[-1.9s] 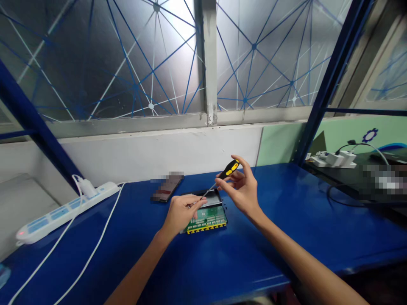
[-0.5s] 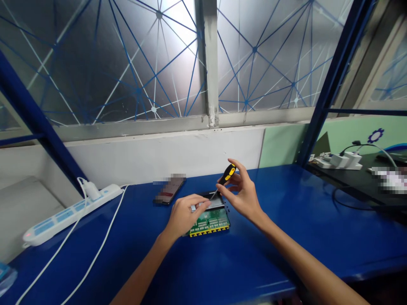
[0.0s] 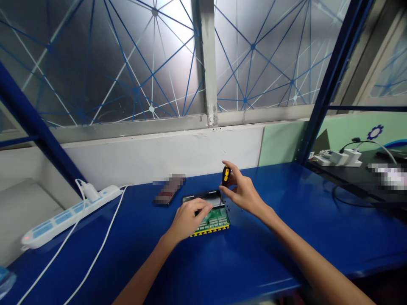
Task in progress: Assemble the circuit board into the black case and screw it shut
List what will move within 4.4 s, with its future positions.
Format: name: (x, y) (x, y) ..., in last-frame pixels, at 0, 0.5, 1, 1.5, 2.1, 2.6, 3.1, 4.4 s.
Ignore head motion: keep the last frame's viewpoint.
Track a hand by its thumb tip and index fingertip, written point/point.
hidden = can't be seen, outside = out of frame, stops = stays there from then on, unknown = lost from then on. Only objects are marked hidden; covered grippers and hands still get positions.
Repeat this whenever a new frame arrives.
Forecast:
black and yellow screwdriver: (225, 180) (222, 183) (220, 185) (221, 184) (220, 183) stops
left hand: (211, 206)/(213, 213) (211, 207)/(213, 216) (215, 207)/(217, 207) (220, 199)/(221, 203) (219, 202)/(221, 205) (219, 203)/(222, 206) (220, 203)/(222, 206) (221, 203)/(219, 208)
right hand: (224, 188)/(223, 163) (222, 191)/(219, 166) (222, 193)/(215, 169) stops

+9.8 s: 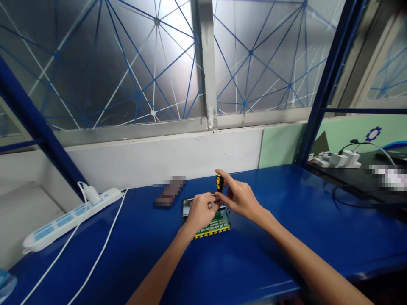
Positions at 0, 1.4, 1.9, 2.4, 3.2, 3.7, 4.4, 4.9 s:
black and yellow screwdriver: (219, 186) (240, 179) (238, 176) (237, 176) (234, 176) (202, 184) (190, 189) (190, 190)
small screw: hidden hidden (232, 212) (232, 211) (228, 205) hidden hidden hidden
left hand: (219, 202)/(219, 210) (226, 210)/(226, 208) (234, 217)/(232, 214) (232, 215)/(231, 217) (230, 205)/(230, 209) (205, 207)/(206, 208) (196, 212)/(196, 216) (196, 212)/(194, 215)
right hand: (221, 193)/(217, 172) (240, 183)/(237, 167) (236, 181)/(234, 164) (236, 181)/(234, 164) (231, 183)/(231, 161) (202, 191)/(197, 169) (191, 198)/(185, 176) (192, 198)/(186, 176)

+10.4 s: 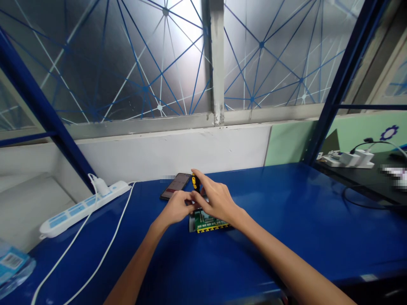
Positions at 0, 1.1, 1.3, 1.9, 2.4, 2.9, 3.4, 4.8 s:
black and yellow screwdriver: (196, 185) (194, 187) (195, 186) (196, 185) (198, 184) (197, 185) (196, 186) (253, 188)
right hand: (197, 193)/(193, 170) (199, 196)/(192, 170) (197, 197)/(193, 170) (202, 196)/(192, 171) (200, 196)/(192, 171) (199, 196)/(192, 170) (197, 196)/(194, 172) (249, 187)/(246, 176)

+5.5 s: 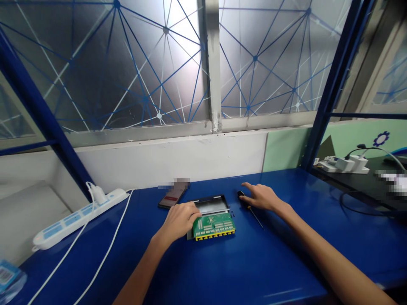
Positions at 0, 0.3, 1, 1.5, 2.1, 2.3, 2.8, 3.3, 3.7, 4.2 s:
black and yellow screwdriver: (247, 203) (247, 205) (251, 215) stops
green circuit board on black base plate: (213, 225) (212, 222) (214, 207) (205, 205) (205, 207) (205, 207) (206, 209) (207, 210) stops
left hand: (199, 212)/(200, 218) (198, 209)/(199, 214) (197, 201)/(197, 193) (192, 203)/(192, 196) (192, 206)/(193, 202) (190, 210)/(192, 203) (193, 222)/(194, 209) (192, 227)/(196, 209) (192, 228)/(195, 208) (198, 226)/(198, 204)
right hand: (243, 196)/(243, 186) (237, 193)/(238, 190) (224, 199)/(225, 203) (219, 199)/(218, 196) (220, 203)/(218, 199) (220, 205)/(218, 200) (226, 218)/(222, 207) (229, 223)/(222, 209) (229, 221)/(222, 209) (227, 225)/(223, 198)

